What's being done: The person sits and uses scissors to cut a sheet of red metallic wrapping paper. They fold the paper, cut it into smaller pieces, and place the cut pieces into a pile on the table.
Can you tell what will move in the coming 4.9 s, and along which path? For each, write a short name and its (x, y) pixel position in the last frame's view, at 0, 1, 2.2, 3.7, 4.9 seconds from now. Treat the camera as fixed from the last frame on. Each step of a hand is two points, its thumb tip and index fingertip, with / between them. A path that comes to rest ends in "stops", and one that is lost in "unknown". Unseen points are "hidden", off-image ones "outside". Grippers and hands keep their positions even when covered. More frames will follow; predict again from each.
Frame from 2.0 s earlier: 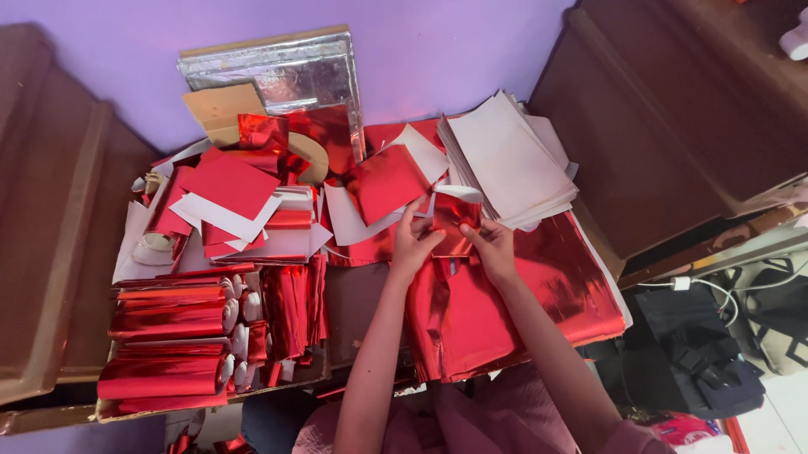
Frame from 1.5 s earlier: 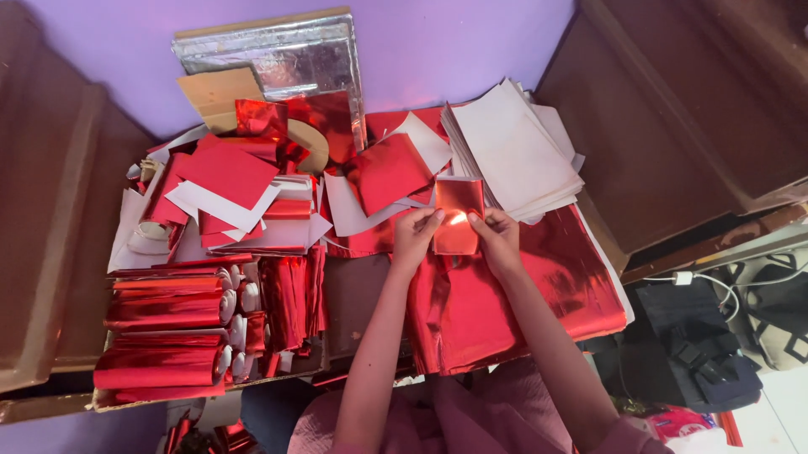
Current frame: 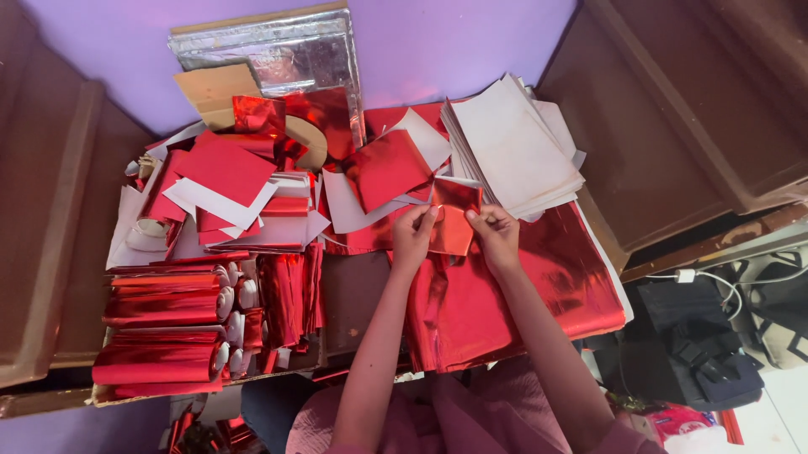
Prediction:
folded red foil sheet: (453, 217) (444, 207) (455, 214) (449, 210) (474, 179)
left hand: (435, 211)/(439, 208) (423, 204)/(428, 212) (436, 206)/(435, 218) (432, 202)/(433, 215) (468, 209)/(457, 211)
right hand: (467, 211)/(474, 218) (464, 217)/(482, 229) (474, 198)/(481, 193) (460, 241)/(467, 237) (474, 211)/(476, 210)

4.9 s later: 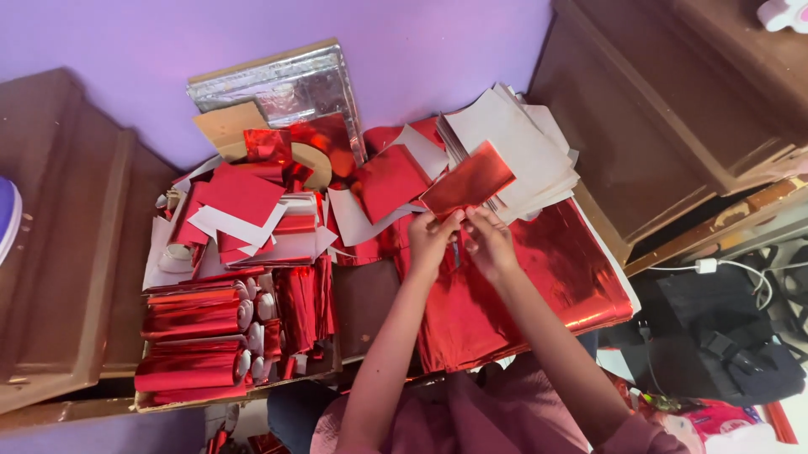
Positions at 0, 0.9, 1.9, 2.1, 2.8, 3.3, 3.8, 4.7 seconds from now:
folded red foil sheet: (467, 182) (483, 228) (478, 219) (470, 220) (463, 226) (461, 225) (455, 227) (455, 230)
red-handled knife: hidden (447, 228) (441, 221) (428, 213) (402, 246) (393, 257) (383, 260) (398, 258)
left hand: (463, 211)/(455, 214) (454, 224)/(444, 217) (439, 242)/(425, 218) (415, 233)/(412, 217) (395, 266)/(386, 244) (384, 279)/(380, 254) (373, 282)/(368, 258) (408, 280)/(422, 246)
right hand: (470, 212)/(471, 211) (485, 234)/(486, 201) (480, 241)/(478, 229) (472, 255)/(474, 229) (455, 260)/(454, 235) (454, 251)/(455, 234) (455, 266)/(454, 235) (435, 242)/(449, 223)

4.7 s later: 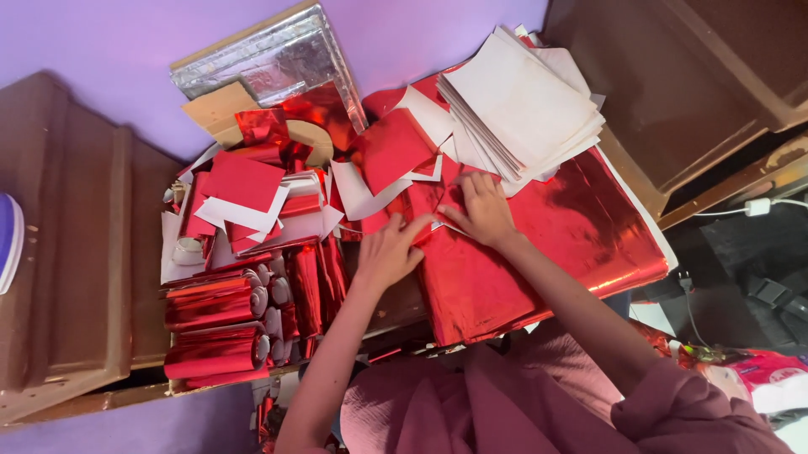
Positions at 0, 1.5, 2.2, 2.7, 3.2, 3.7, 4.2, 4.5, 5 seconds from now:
left hand: (416, 251)/(428, 215) (420, 234)/(426, 226) (416, 228)/(422, 220) (424, 228)/(426, 217) (421, 223)/(422, 219) stops
right hand: (441, 210)/(455, 188) (439, 219)/(449, 177) (438, 223)/(447, 178) stops

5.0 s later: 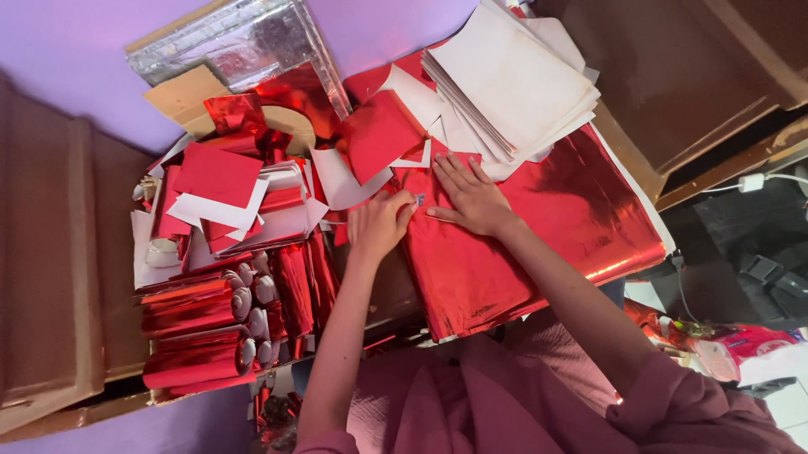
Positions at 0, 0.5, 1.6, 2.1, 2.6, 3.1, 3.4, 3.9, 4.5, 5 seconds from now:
right hand: (428, 215)/(434, 165) (428, 217)/(433, 167) (430, 218)/(432, 169) (431, 220)/(432, 171) (432, 222)/(430, 173) (431, 223)/(429, 176) (431, 223)/(429, 176) (432, 223)/(430, 176) (432, 224)/(429, 177) (434, 232)/(438, 190)

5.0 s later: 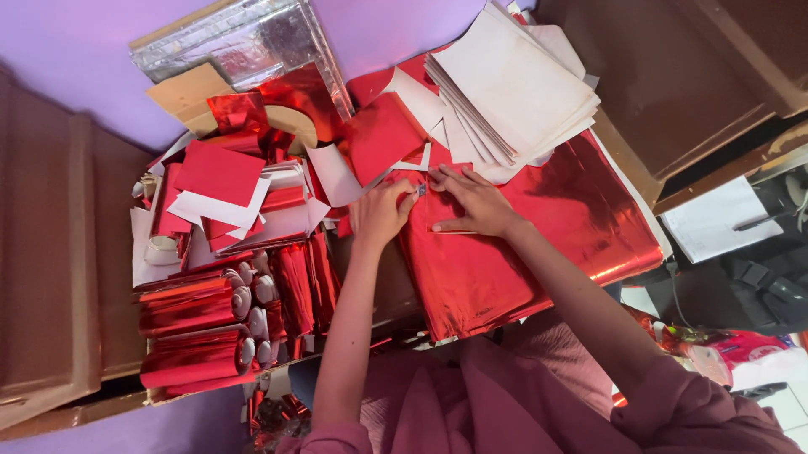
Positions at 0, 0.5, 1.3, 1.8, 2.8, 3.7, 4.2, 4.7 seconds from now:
left hand: (413, 198)/(411, 196) (414, 199)/(413, 196) (416, 197)/(414, 194) (416, 196)/(414, 193) (418, 191)/(412, 186) (417, 189)/(412, 181) (414, 213)/(396, 182) (397, 215)/(391, 193)
right hand: (434, 234)/(438, 193) (432, 232)/(439, 193) (435, 236)/(437, 194) (436, 238)/(436, 194) (437, 238)/(435, 194) (437, 238)/(436, 194) (447, 205)/(438, 191) (452, 204)/(449, 162)

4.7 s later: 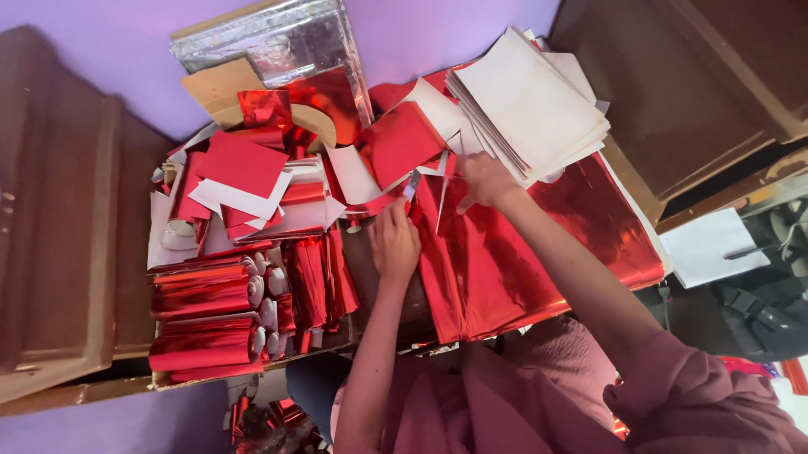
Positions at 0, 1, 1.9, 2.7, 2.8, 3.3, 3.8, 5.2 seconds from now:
folded red foil sheet: (457, 192) (240, 105) hidden hidden hidden hidden hidden hidden
red-handled knife: (403, 206) (414, 190) (410, 200) (396, 219) stops
curled red foil square: (401, 144) (401, 144) (418, 126) (488, 139) stops
bunch of red and white paper pieces: (240, 178) (240, 178) (240, 178) (321, 163) (330, 157) (244, 157) (205, 168) (250, 160)
left hand: (410, 221)/(405, 198) (417, 219)/(409, 202) (414, 218)/(409, 197) (389, 155)/(358, 138) (391, 156)/(363, 134) (319, 145)/(274, 144) (251, 136)/(184, 132) (352, 222)/(365, 172)
right hand: (463, 214)/(461, 173) (298, 127)/(281, 113) (429, 150)/(437, 121) (517, 150)/(509, 144) (516, 151)/(508, 146) (518, 155)/(510, 147) (516, 152)/(508, 147) (520, 146)/(505, 145)

